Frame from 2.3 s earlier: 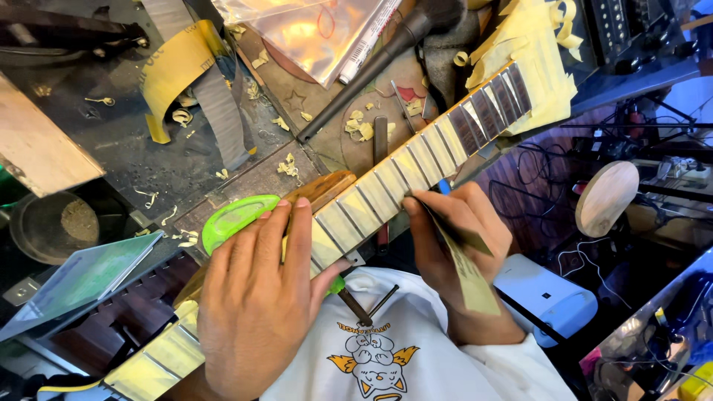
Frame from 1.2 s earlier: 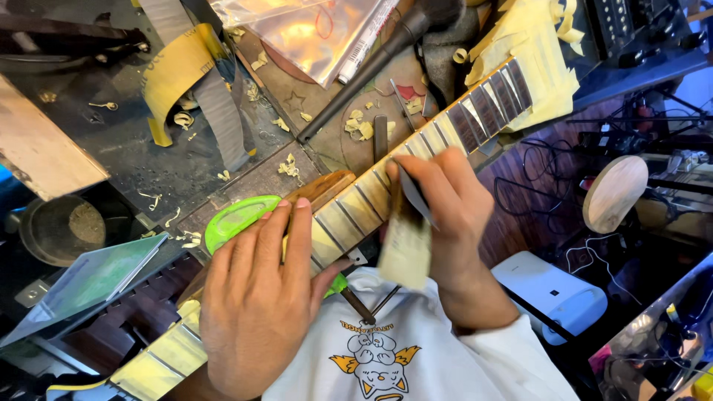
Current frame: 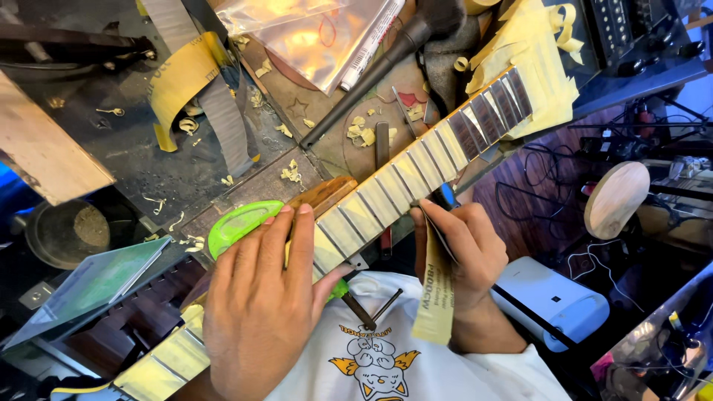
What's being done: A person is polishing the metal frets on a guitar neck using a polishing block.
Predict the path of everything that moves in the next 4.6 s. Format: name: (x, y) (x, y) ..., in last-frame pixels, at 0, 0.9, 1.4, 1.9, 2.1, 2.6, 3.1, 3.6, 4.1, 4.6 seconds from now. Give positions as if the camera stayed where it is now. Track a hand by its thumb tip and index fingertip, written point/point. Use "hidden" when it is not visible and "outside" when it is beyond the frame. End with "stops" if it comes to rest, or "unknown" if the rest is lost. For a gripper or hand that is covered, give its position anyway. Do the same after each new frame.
folded yellow and gray sandpaper: (436, 273) (450, 272) (408, 207) (435, 236) (433, 259) (383, 218) (377, 200) (434, 249) (443, 270) (428, 267)
right hand: (413, 207)/(423, 198) (421, 205)/(424, 198) (383, 161)/(390, 158) (399, 180)/(403, 169) (409, 192)/(415, 192) (392, 173)/(395, 173) (387, 173)/(392, 164) (404, 182)/(405, 180) (414, 201)/(424, 192) (408, 196)/(418, 191)

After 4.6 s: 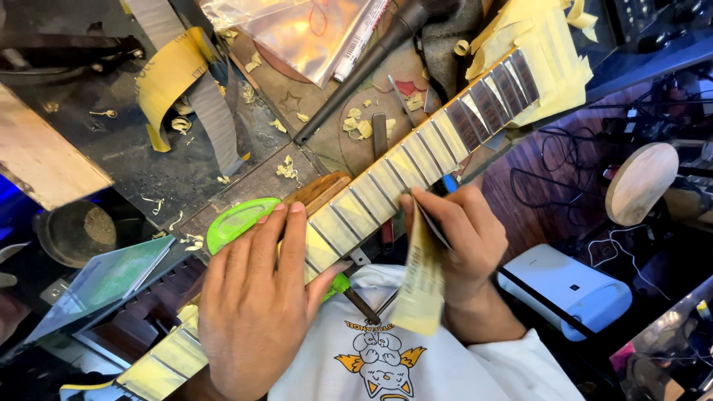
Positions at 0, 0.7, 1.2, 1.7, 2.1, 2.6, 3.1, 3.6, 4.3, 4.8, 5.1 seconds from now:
folded yellow and gray sandpaper: (422, 267) (410, 246) (429, 272) (402, 269) (443, 279) (458, 267) (366, 199) (384, 222) (385, 228) (374, 205) (388, 238)
right hand: (402, 194)/(411, 189) (391, 180)/(397, 162) (405, 200)/(411, 183) (403, 201)/(409, 192) (418, 211)/(426, 200) (420, 200)/(428, 195) (377, 156)/(380, 150) (383, 179)/(387, 157) (388, 177)/(392, 160) (381, 158)/(385, 142) (391, 175)/(397, 164)

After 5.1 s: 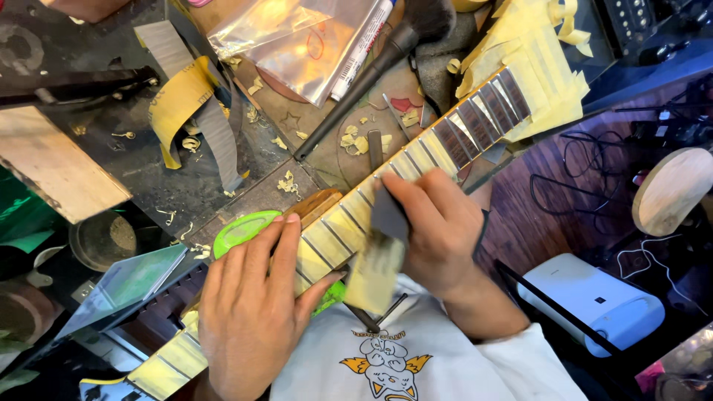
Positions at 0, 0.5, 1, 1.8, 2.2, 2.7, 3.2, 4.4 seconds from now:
folded yellow and gray sandpaper: (379, 251) (352, 218) (407, 266) (442, 284) (388, 241) (410, 271) (384, 250) (466, 295)
right hand: (382, 190)/(387, 179) (373, 176)/(376, 160) (398, 212)/(401, 195) (404, 216)/(412, 213) (383, 194)/(386, 175) (385, 220)/(397, 195) (381, 198)/(386, 187) (421, 233)/(429, 223)

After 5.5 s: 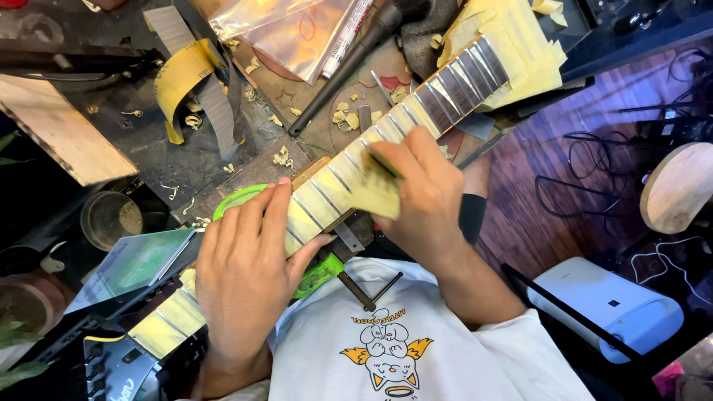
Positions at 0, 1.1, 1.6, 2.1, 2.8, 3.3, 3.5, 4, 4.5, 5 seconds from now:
folded yellow and gray sandpaper: (377, 185) (529, 355) (517, 356) (518, 346) (515, 332) (516, 342) (515, 350) (513, 346) (510, 353) (516, 351)
left hand: (335, 237)/(284, 182) (465, 295)/(470, 281) (454, 303)/(457, 292) (462, 302)/(458, 295) (460, 292)/(455, 288) (459, 295)/(454, 291) (460, 300)/(453, 293) (454, 309)/(443, 299) (451, 323)/(444, 303) (457, 314)/(450, 302)
right hand: (365, 167)/(372, 150) (475, 298)/(483, 285) (468, 315)/(478, 301) (478, 314)/(484, 297) (468, 310)/(483, 290) (473, 318)/(482, 298) (473, 319)/(481, 302) (458, 318)/(470, 305) stops

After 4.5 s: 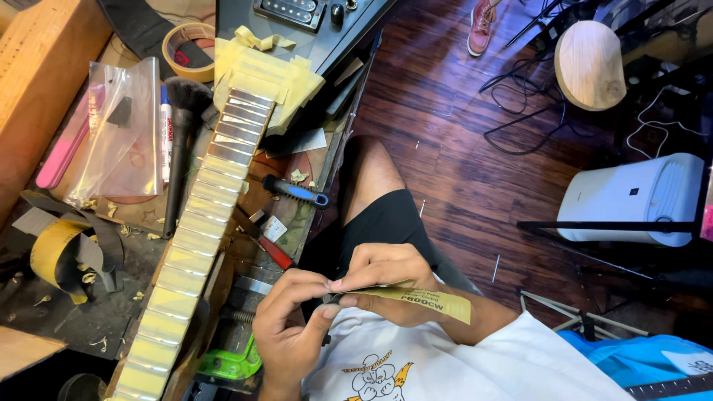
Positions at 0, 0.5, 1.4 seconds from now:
folded yellow and gray sandpaper: (408, 299) (405, 293) (421, 251)
left hand: (335, 305)/(333, 291) (331, 293)/(331, 287) (360, 267)/(363, 266)
right hand: (342, 301)/(333, 285) (339, 296)/(330, 281) (405, 267)/(403, 225)

